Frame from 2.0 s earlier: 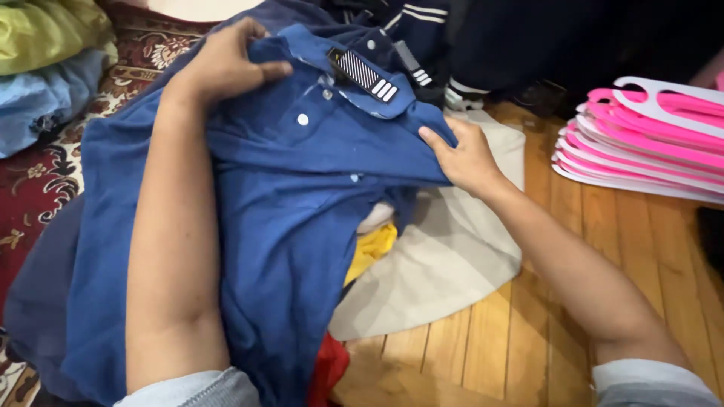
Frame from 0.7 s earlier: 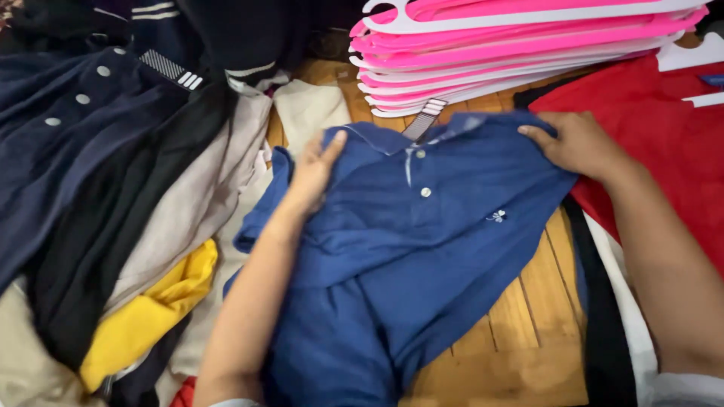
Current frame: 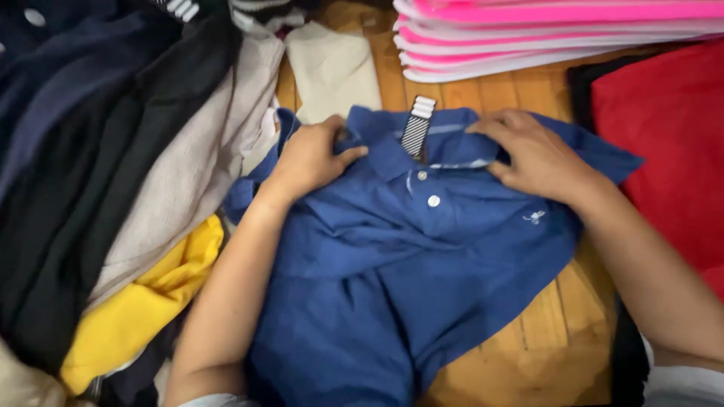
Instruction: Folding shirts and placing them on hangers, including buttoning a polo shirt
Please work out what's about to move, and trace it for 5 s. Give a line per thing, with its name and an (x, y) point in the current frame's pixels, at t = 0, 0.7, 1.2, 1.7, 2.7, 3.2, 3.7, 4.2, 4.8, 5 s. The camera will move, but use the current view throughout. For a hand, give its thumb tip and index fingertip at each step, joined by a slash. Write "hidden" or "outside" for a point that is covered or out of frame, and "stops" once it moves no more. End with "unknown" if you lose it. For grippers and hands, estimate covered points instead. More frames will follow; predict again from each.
blue polo shirt: (407, 249) (400, 237) (403, 238) (402, 254) (441, 224) (438, 211) (436, 244) (440, 259) (441, 259) (434, 254)
left hand: (365, 151)/(341, 141) (338, 110)/(328, 101) (339, 201)/(290, 198) (261, 120)/(257, 118) (262, 101)/(276, 89) (286, 168)/(224, 179) (289, 236)/(259, 236) (333, 158)/(313, 133) (312, 166)/(297, 149) (306, 165)/(281, 157)
right hand: (495, 164)/(472, 127) (475, 219)/(468, 182) (458, 307)/(444, 275) (503, 289)/(519, 296) (628, 120)/(626, 109) (626, 137)/(627, 133) (610, 238)/(612, 215) (541, 184)/(542, 152) (562, 124)/(558, 121) (564, 113)/(566, 101)

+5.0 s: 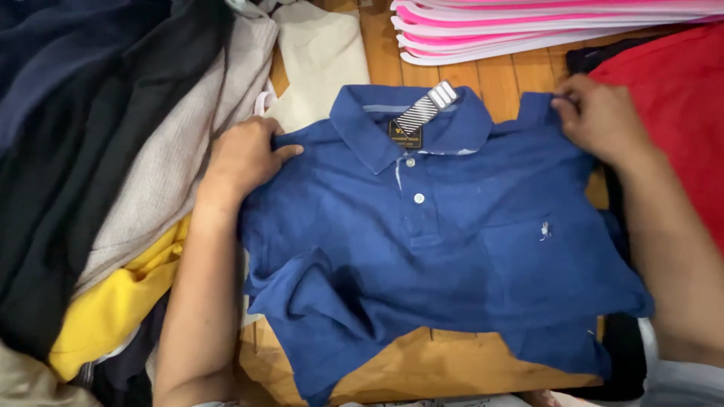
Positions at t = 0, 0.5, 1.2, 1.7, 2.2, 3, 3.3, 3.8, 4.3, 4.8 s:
blue polo shirt: (430, 240) (433, 238) (421, 213) (463, 212) (465, 198) (428, 214) (418, 214) (435, 230) (414, 223) (391, 228)
left hand: (301, 150)/(275, 142) (360, 116)/(339, 99) (417, 116)/(420, 80) (645, 77)/(655, 59) (576, 19)/(593, 3) (307, 109)/(286, 91) (331, 134)/(314, 108) (318, 103)/(318, 103) (290, 164)/(244, 159) (35, 82)/(41, 86)
right hand: (561, 98)/(564, 86) (503, 138)/(505, 124) (578, 101)/(588, 87) (621, 119)/(655, 91) outside (470, 110)/(469, 102) (465, 147)/(480, 108) (462, 135)/(473, 100) (452, 20)/(458, 26) (333, 98)/(325, 72)

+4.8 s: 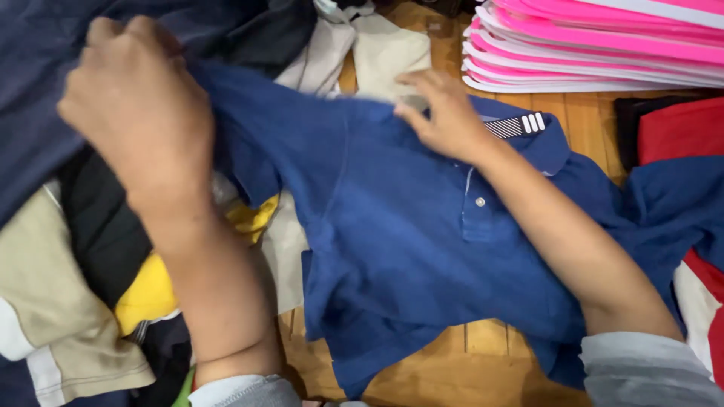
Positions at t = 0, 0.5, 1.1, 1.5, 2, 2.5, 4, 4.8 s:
blue polo shirt: (447, 237) (476, 242) (480, 240) (474, 243) (477, 239) (476, 240) (473, 244) (482, 241)
left hand: (162, 50)/(164, 54) (397, 127)/(389, 95) (457, 153)/(462, 137) (477, 166)/(476, 152) (481, 152)/(476, 149) (488, 152)/(483, 151) (477, 167)/(475, 160) (487, 192)/(472, 184)
right hand: (400, 109)/(397, 84) (564, 138)/(571, 112) (539, 164)/(536, 143) (492, 170)/(491, 161) (491, 161)/(495, 153) (487, 163)/(492, 156) (488, 167)/(494, 158) (511, 152)/(513, 142)

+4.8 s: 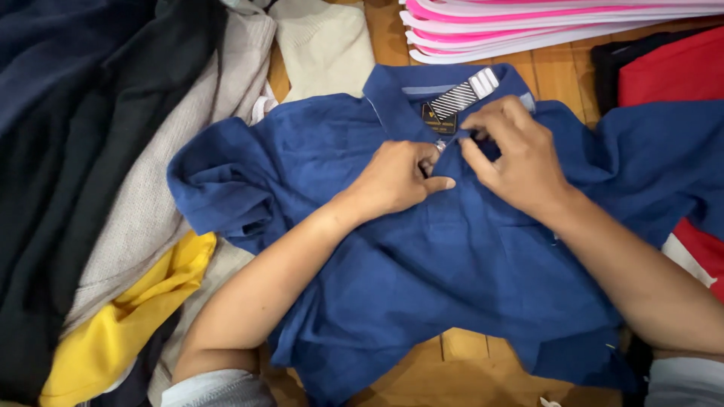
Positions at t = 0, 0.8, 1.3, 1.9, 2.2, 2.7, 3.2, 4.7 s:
left hand: (448, 183)/(431, 175) (442, 188)/(437, 187) (439, 195)/(435, 186) (440, 194)/(431, 182) (437, 186)/(426, 175) (429, 178)/(425, 177) (437, 184)/(434, 179) (380, 137)/(356, 137)
right hand: (467, 137)/(466, 126) (456, 197)/(453, 182) (455, 197)/(448, 186) (458, 195)/(451, 183) (450, 188)/(445, 176) (447, 188)/(456, 180) (450, 186)/(456, 181) (487, 201)/(539, 217)

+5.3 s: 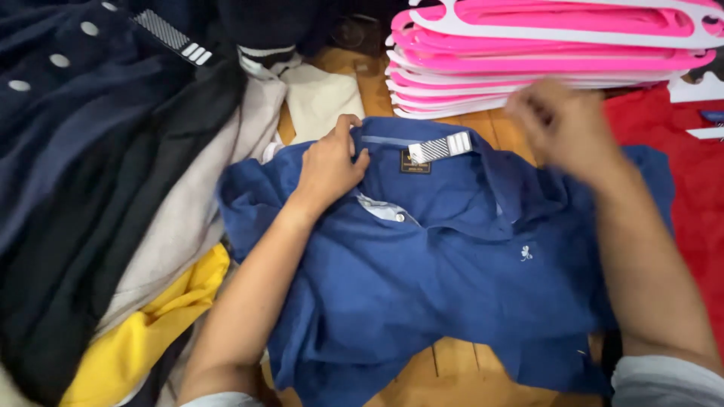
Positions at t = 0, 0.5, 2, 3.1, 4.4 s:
blue polo shirt: (436, 262) (431, 262) (430, 262) (436, 258) (444, 248)
white plastic hanger: (566, 23) (558, 24) (465, 161) (443, 116) (448, 145)
left hand: (364, 154)/(358, 128) (364, 153)/(357, 128) (389, 137)/(377, 131) (374, 140)/(365, 131) (385, 150)/(371, 147)
right hand: (513, 108)/(514, 105) (560, 59)/(565, 45) (421, 210)/(413, 204) (467, 188)/(494, 158) (479, 168)/(487, 157)

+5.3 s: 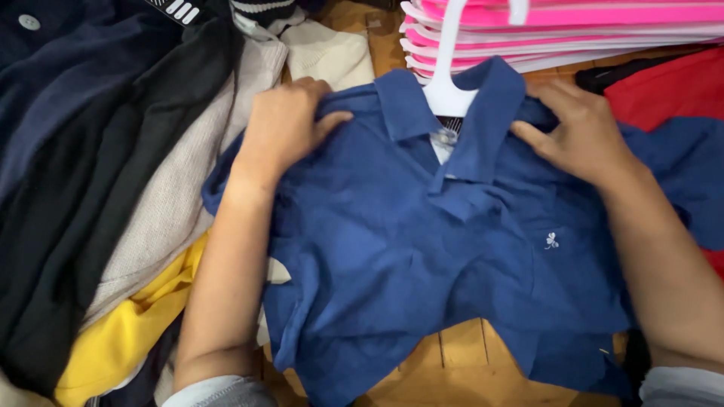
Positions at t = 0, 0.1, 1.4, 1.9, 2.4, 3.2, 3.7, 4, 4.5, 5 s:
left hand: (355, 116)/(326, 99) (341, 105)/(310, 96) (451, 209)/(445, 186) (440, 192)/(452, 183) (443, 183)/(440, 175) (440, 169)/(443, 165) (442, 170)/(447, 166) (449, 170)/(441, 164) (433, 166)/(426, 161) (441, 172)/(434, 164)
right hand: (515, 125)/(520, 96) (525, 126)/(525, 88) (497, 116)/(500, 90) (465, 172)/(470, 170) (469, 180)/(460, 172) (463, 178)/(458, 166) (458, 176)/(457, 162) (454, 176)/(453, 166) (444, 180)/(446, 172) (444, 181)/(450, 174)

